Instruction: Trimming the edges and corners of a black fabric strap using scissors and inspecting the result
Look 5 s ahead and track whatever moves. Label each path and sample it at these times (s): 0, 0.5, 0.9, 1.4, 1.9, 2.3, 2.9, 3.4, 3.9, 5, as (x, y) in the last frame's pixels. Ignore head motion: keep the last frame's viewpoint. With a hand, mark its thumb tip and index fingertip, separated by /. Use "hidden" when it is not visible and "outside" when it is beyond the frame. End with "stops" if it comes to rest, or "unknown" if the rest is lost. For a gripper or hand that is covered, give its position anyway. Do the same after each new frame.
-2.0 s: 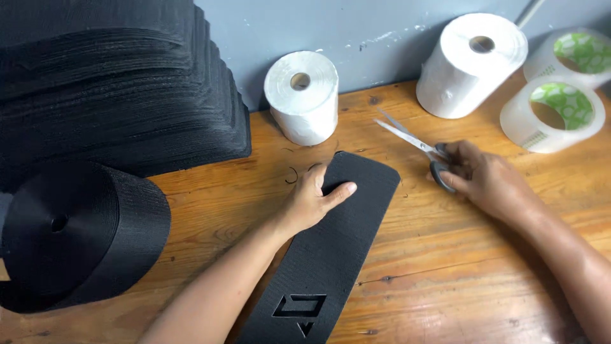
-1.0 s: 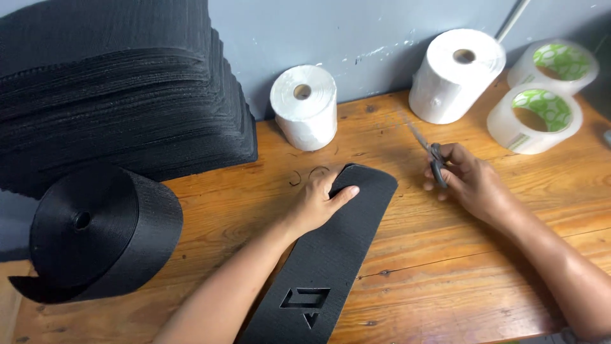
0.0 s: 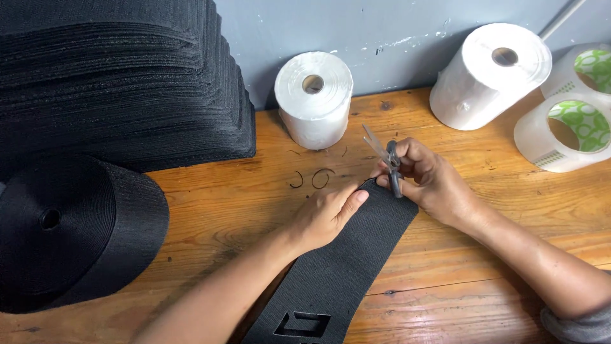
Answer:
black-handled scissors: (388, 159) (387, 160) (388, 157) (388, 147) (437, 146) (443, 144) stops
left hand: (363, 193)/(361, 202) (365, 195)/(357, 202) (365, 193)/(356, 207) (362, 186)/(359, 202) (346, 187)/(334, 201) (344, 176)/(353, 184) (341, 175)/(352, 173) (334, 177)/(345, 171) (356, 181)/(361, 173) (351, 176)/(361, 164)
right hand: (379, 185)/(385, 168) (381, 185)/(385, 168) (379, 184)/(384, 169) (386, 178)/(390, 161) (462, 159)/(464, 140) (466, 153)/(479, 133) (409, 190)/(407, 199) (404, 191)/(409, 205) (413, 187)/(413, 206) (399, 201)/(399, 208)

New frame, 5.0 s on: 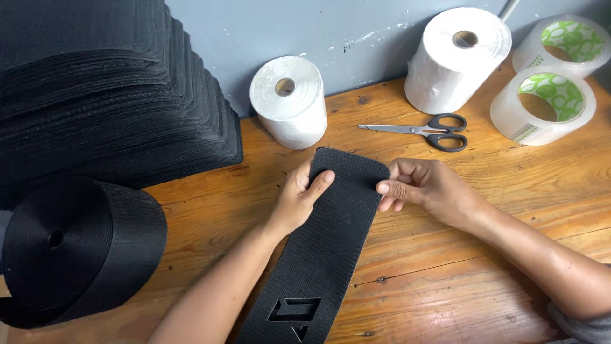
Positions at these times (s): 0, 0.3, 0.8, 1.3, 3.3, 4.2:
black fabric strap with logo: (298, 304) (290, 308) (299, 305) (307, 309) (348, 154) (374, 180)
left hand: (329, 169)/(339, 157) (322, 163)/(330, 167) (333, 171)/(342, 164) (343, 185)/(344, 183) unknown
right hand: (378, 188)/(380, 195) (377, 199)/(368, 187) (399, 160)/(379, 176) (388, 176)/(381, 180) (429, 185)/(417, 174) (454, 147)/(451, 136)

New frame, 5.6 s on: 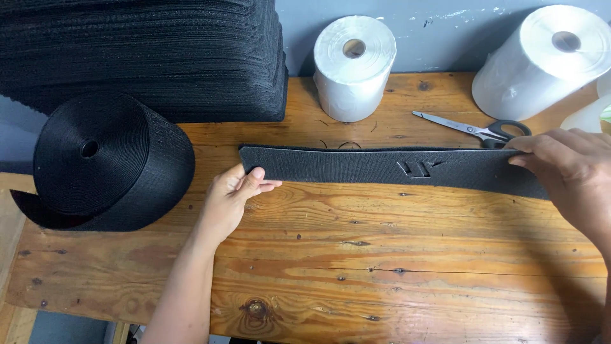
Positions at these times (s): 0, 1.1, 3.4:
black fabric strap with logo: (415, 168) (392, 163) (411, 153)
left hand: (261, 172)/(266, 178) (235, 154)/(237, 160) (250, 159)/(248, 157)
right hand: (514, 154)/(510, 148) (556, 160)/(566, 152) unknown

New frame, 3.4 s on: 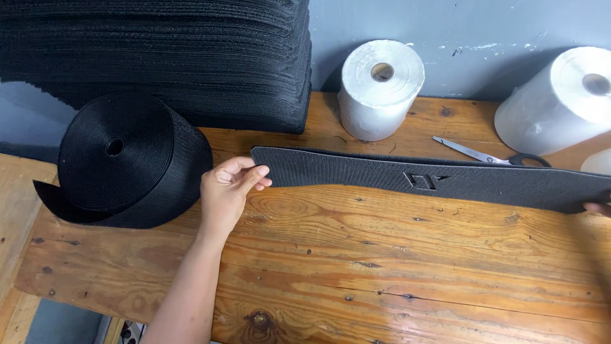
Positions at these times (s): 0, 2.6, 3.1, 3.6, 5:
black fabric strap with logo: (427, 180) (430, 179) (430, 180) (416, 181) (408, 183)
left hand: (265, 169)/(263, 167) (265, 172)/(257, 169) (265, 173)/(257, 172) (256, 165)/(249, 165) (245, 159)/(243, 165)

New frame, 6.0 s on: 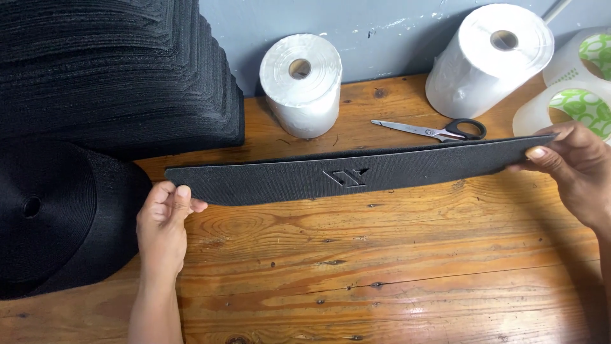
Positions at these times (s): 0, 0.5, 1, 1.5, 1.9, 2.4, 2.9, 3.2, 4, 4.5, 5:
black fabric strap with logo: (353, 175) (356, 171) (357, 171) (357, 171) (357, 170) (363, 168) (363, 167) (363, 167) (366, 167) (366, 167) (356, 173)
left hand: (184, 187)/(185, 189) (188, 188)/(189, 192) (190, 190)/(189, 194) (190, 190)/(187, 197) (191, 190)/(187, 196) (195, 190)/(193, 193) (196, 191)/(191, 194) (196, 190)/(191, 192) (197, 191)/(197, 198) (195, 191)/(197, 198) (187, 192)/(188, 196)
right hand: (534, 152)/(542, 147) (538, 146)/(549, 140) (540, 145)/(551, 142) (539, 145)/(552, 145) (540, 144)/(552, 145) (548, 140)/(553, 134) (547, 137)/(539, 128) (547, 138)/(547, 131) (549, 138)/(544, 121) (550, 137)/(549, 132) (534, 147)/(547, 148)

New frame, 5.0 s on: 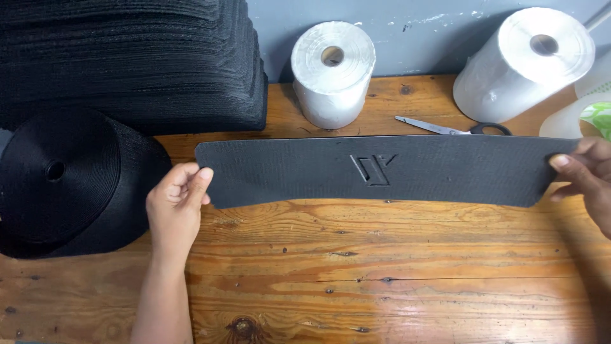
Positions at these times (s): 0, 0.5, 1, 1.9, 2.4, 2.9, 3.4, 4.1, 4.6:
black fabric strap with logo: (375, 168) (369, 175) (369, 179) (310, 236) (294, 267) (297, 259) (296, 254) (291, 254) (288, 254)
left hand: (207, 172)/(207, 176) (206, 175)/(206, 184) (208, 179)/(207, 187) (215, 248)/(201, 217) (401, 192)/(364, 207) (391, 192)/(358, 200) (390, 193)/(358, 197) (383, 203)/(351, 189) (383, 201)/(353, 187)
right hand: (558, 159)/(572, 161) (545, 163)/(553, 167) (541, 167)/(550, 172) (460, 187)/(464, 193) (414, 193)/(412, 193) (409, 219)/(417, 226) (422, 221)/(442, 235) (417, 217)/(434, 236) (421, 214)/(436, 230)

